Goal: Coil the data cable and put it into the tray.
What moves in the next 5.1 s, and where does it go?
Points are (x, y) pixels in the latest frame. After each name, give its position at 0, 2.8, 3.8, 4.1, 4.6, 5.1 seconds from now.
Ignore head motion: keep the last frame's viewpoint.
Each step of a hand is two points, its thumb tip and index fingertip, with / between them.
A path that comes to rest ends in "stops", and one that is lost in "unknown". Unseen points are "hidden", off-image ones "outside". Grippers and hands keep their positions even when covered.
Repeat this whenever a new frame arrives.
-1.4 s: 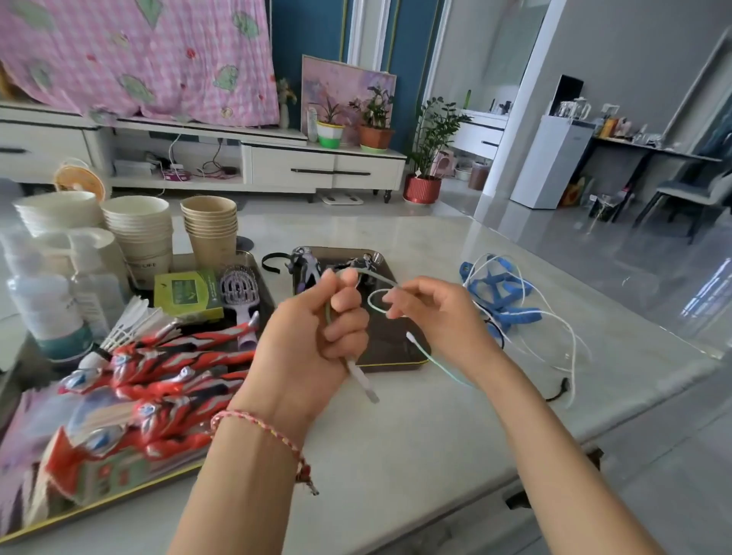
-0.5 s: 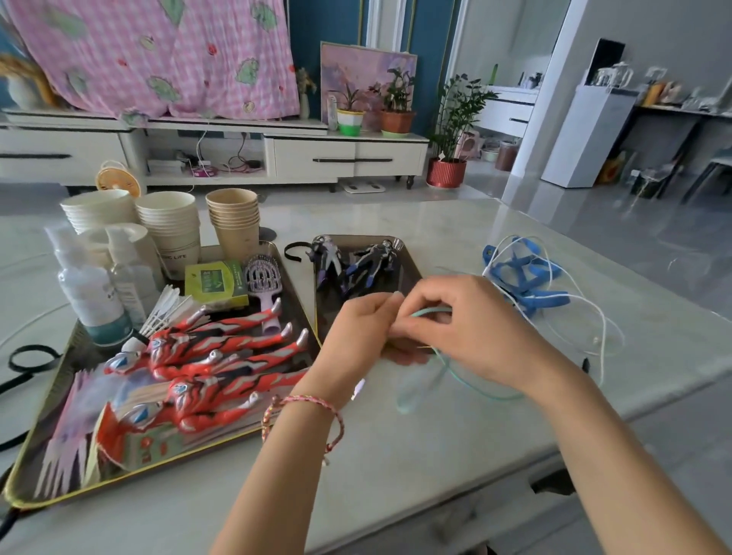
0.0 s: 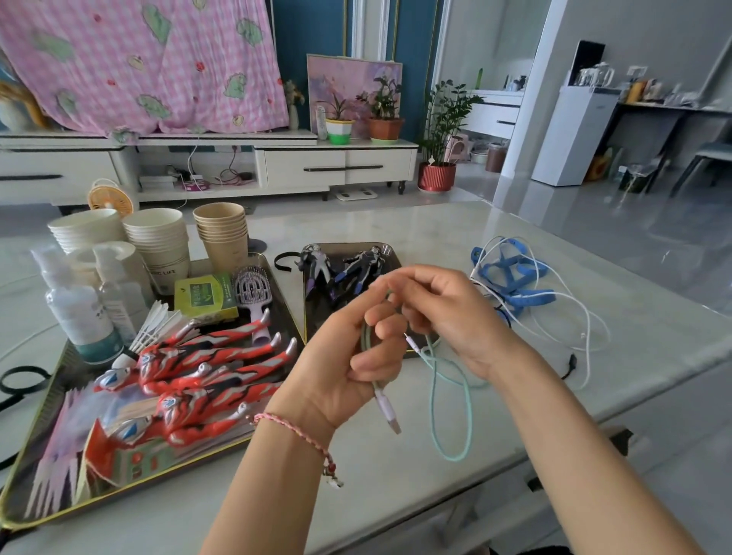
mint green data cable: (421, 349) (285, 318) (339, 330) (343, 339) (366, 354) (303, 342)
left hand: (387, 275)/(372, 319) (229, 246)/(259, 228) (313, 263)/(313, 306) (294, 259)/(293, 298) (374, 296)/(354, 369) (265, 257)/(288, 254)
right hand: (385, 274)/(371, 284) (339, 319)/(337, 330) (393, 293)/(380, 272) (354, 324)/(330, 349) (379, 277)/(383, 289) (314, 346)/(321, 364)

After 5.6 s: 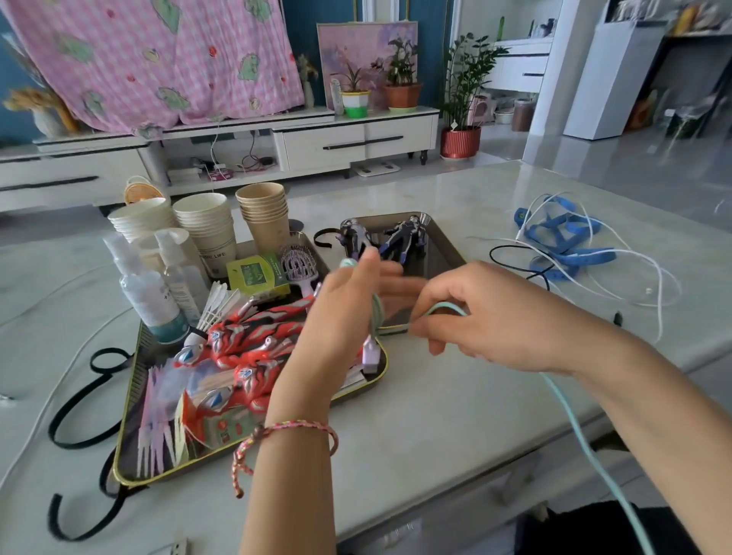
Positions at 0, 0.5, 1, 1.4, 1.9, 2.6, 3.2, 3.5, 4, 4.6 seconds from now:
mint green data cable: (395, 309) (420, 312) (403, 310) (419, 346) (422, 330) (353, 309) (424, 334) (385, 284) (412, 343) (452, 324)
left hand: (370, 245)/(410, 275) (445, 270)/(462, 334) (426, 306)/(450, 315) (467, 370)/(473, 396) (432, 289)/(451, 322) (320, 238)/(373, 243) (436, 268)/(457, 348) (360, 234)/(406, 241) (401, 250)/(463, 344) (468, 276)/(464, 317)
right hand: (406, 324)/(413, 340) (460, 271)/(449, 281) (429, 277)/(429, 276) (464, 319)/(491, 345) (424, 279)/(426, 295) (395, 334)/(415, 354) (440, 275)/(434, 278) (408, 306)/(407, 336) (426, 347)/(433, 360) (503, 297)/(468, 289)

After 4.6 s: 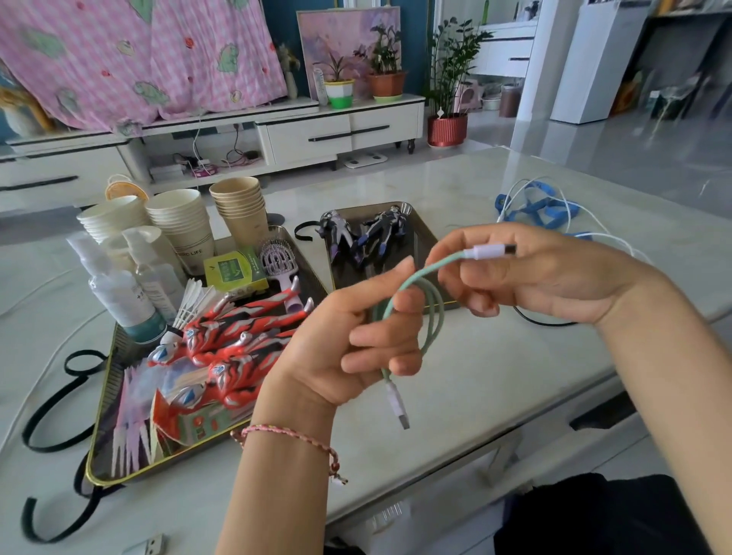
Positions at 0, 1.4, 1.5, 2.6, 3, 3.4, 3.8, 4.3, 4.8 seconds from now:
mint green data cable: (412, 311) (371, 316) (370, 326) (409, 300) (403, 302) (398, 302) (405, 298) (409, 298) (427, 302)
left hand: (428, 263)/(421, 304) (379, 252)/(395, 271) (374, 259)/(378, 282) (392, 246)/(404, 270) (385, 252)/(388, 281) (362, 246)/(386, 286) (408, 259)/(433, 274) (393, 257)/(415, 286) (407, 282)/(421, 288)
right hand: (458, 283)/(429, 276) (365, 280)/(348, 295) (359, 294)/(354, 313) (399, 254)/(387, 258) (400, 262)/(381, 277) (397, 264)/(378, 280) (404, 257)/(380, 269) (414, 267)/(380, 288) (404, 288)/(398, 279)

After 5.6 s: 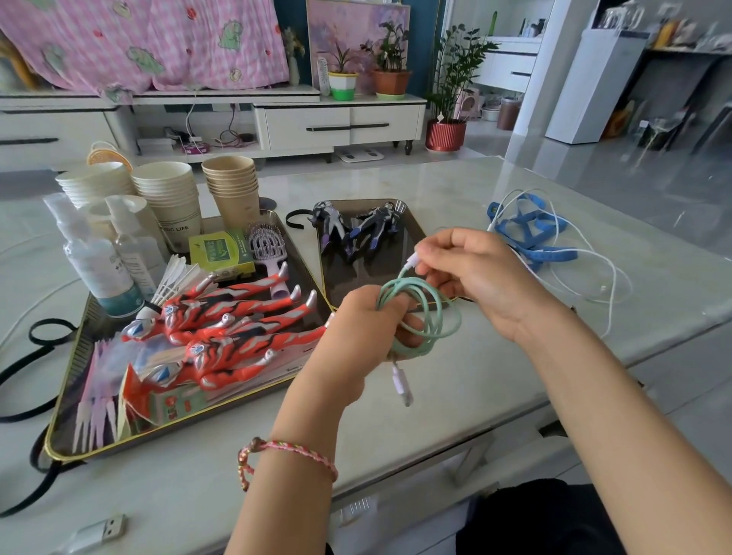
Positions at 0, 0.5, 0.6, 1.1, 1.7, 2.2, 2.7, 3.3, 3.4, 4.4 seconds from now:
mint green data cable: (416, 316) (328, 263) (332, 264) (334, 257) (387, 259) (396, 261) (379, 269) (355, 285) (353, 287) outside
black velcro strap: (25, 501) (25, 501) (25, 501) (25, 501) (25, 501) (25, 501) (25, 501) (25, 501) (25, 501) outside
left hand: (401, 291)/(417, 306) (335, 275)/(327, 259) (339, 278)/(333, 259) (328, 278)/(321, 272) (363, 282)/(377, 263) (369, 256)/(389, 274) (370, 257)/(379, 270) (338, 239)/(357, 270) (333, 238)/(351, 268) outside
right hand: (415, 246)/(408, 255) (363, 314)/(357, 315) (367, 306)/(359, 296) (352, 287)/(334, 266) (357, 268)/(360, 257) (383, 272)/(370, 268) (397, 261)/(379, 257) (356, 281)/(340, 265) (347, 268)/(334, 267) outside

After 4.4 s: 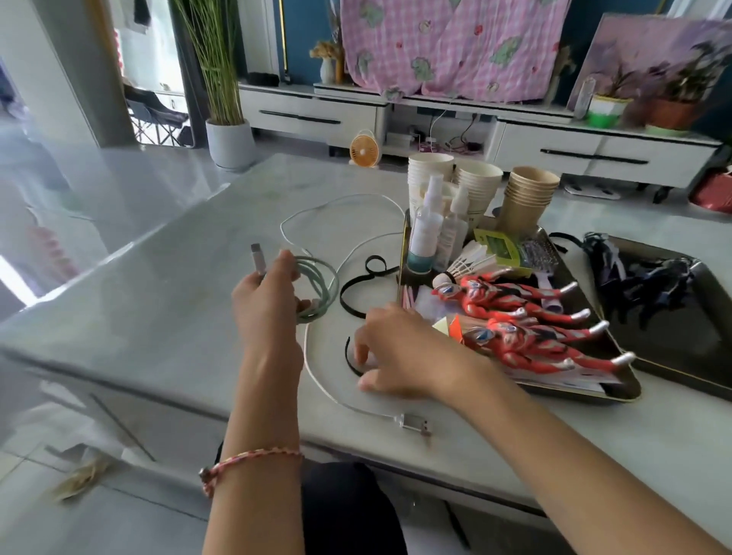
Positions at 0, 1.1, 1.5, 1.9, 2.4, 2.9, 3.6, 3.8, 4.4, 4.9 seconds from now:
mint green data cable: (309, 288) (511, 285) (642, 337) outside outside (696, 399) outside outside outside (724, 445)
black velcro strap: (364, 364) (560, 292) (724, 350) outside outside outside outside outside outside outside
left hand: (288, 252)/(298, 271) (496, 255)/(506, 277) (614, 242)/(683, 314) outside outside (698, 346)/outside outside outside outside outside
right hand: (354, 365)/(357, 356) (502, 288)/(530, 288) (653, 316)/(645, 322) outside outside (730, 372)/outside outside outside outside (730, 379)/outside

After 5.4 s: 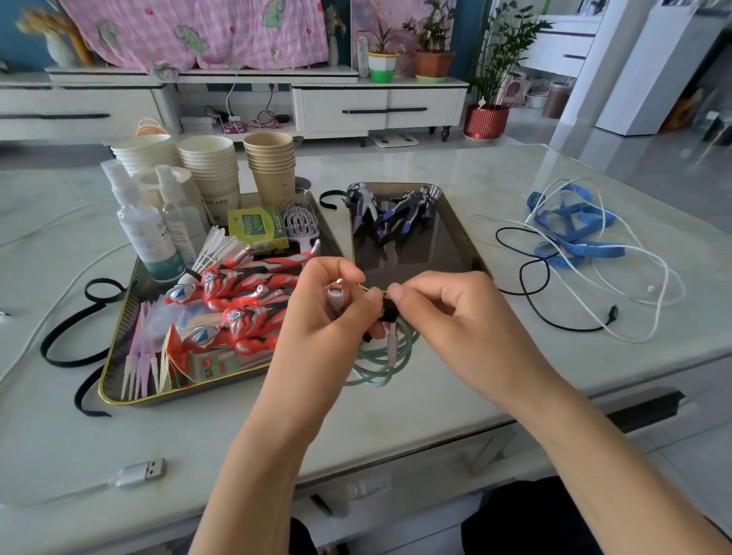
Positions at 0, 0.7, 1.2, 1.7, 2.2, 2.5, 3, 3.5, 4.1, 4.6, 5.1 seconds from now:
mint green data cable: (382, 348) (396, 349) (397, 339) (392, 347) (357, 333) (371, 330) (391, 266) (377, 272) stops
black velcro strap: (388, 310) (398, 305) (412, 300) (391, 297) (349, 295) (358, 294) (402, 249) (385, 260) stops
thin black cable: (534, 277) (534, 277) (534, 277) (534, 277) (534, 277) (534, 277) (534, 277) (534, 277) (528, 275) (543, 240) (530, 287)
left hand: (381, 289)/(372, 281) (387, 276)/(399, 289) (434, 317)/(430, 283) (387, 279)/(391, 282) (337, 275)/(344, 269) (347, 260)/(364, 275) (337, 287)/(349, 278) (319, 287)/(335, 277) (448, 289)/(466, 284) (498, 302)/(493, 278) (511, 269)/(541, 287)
right hand: (384, 285)/(391, 328) (390, 285)/(366, 314) (397, 272)/(369, 296) (392, 269)/(382, 326) (366, 304)/(361, 288) (376, 299)/(366, 285) (413, 249)/(414, 250) (402, 240)/(405, 241) (554, 293)/(550, 292) (556, 255)/(553, 260) (504, 314)/(502, 314)

